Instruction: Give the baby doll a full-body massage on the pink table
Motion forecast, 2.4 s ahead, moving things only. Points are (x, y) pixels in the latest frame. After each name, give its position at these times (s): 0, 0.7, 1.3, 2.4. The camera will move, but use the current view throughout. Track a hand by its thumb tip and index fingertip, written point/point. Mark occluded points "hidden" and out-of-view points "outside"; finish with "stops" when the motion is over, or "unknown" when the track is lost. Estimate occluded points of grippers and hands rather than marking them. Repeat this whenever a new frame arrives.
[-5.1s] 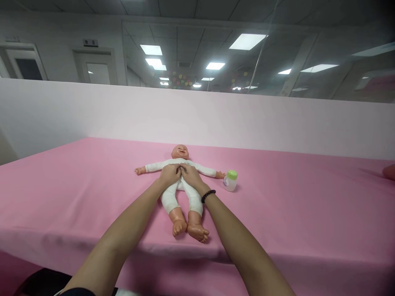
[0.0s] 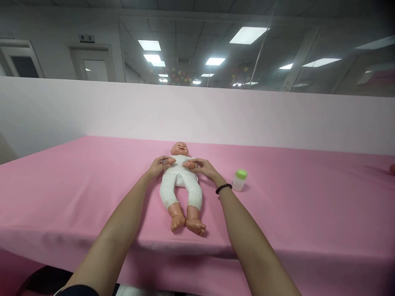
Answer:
left hand: (171, 166)/(171, 160) (170, 165)/(170, 159) (152, 154)/(149, 154) (144, 159)/(139, 162)

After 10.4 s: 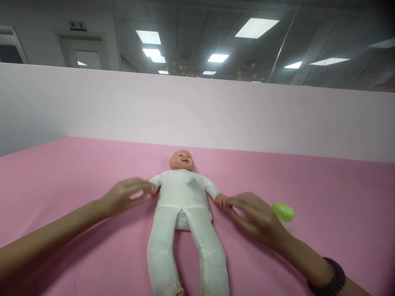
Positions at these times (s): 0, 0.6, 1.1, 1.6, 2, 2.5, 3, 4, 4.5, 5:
baby doll in white onesie: (183, 208) (182, 207) (180, 202) (182, 208) (189, 216) (180, 212) (191, 215) (183, 211) (188, 217) (182, 213)
left hand: (147, 193)/(154, 191) (149, 160)/(149, 161) (128, 171)/(121, 169) outside (162, 230)/(158, 227) outside (177, 212)/(172, 225) (140, 279)/outside (171, 208)/(164, 219) (130, 277)/outside
right hand: (231, 208)/(222, 203) (216, 167)/(217, 163) unknown

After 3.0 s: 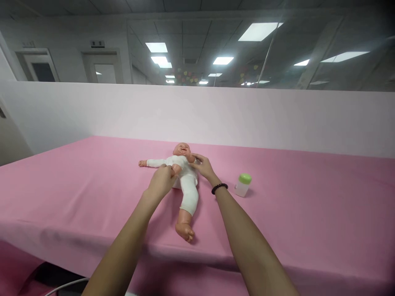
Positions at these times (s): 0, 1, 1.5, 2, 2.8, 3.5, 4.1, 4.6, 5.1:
left hand: (175, 173)/(172, 178) (156, 195)/(146, 203) (172, 170)/(168, 175) (152, 193)/(143, 202) (154, 189)/(150, 196) (149, 201)/(146, 205) (147, 217)/(146, 213) (141, 170)/(141, 173) (150, 157)/(144, 155)
right hand: (188, 163)/(189, 155) (214, 160)/(216, 158) (185, 163)/(184, 156) (212, 158)/(216, 154) (210, 155)/(213, 151) (214, 158)/(219, 154) (217, 165)/(226, 165) (187, 174)/(199, 184) (191, 215)/(196, 214)

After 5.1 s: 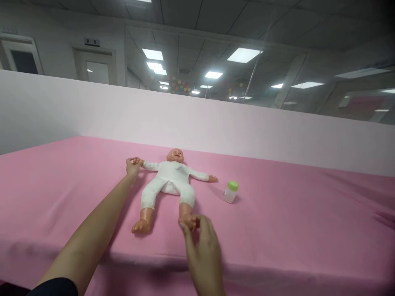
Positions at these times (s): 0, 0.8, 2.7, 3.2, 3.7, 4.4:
right hand: (184, 221)/(188, 221) (194, 222)/(189, 213) (186, 206)/(182, 194) (180, 189)/(172, 179) (195, 221)/(191, 208) (200, 224)/(191, 211)

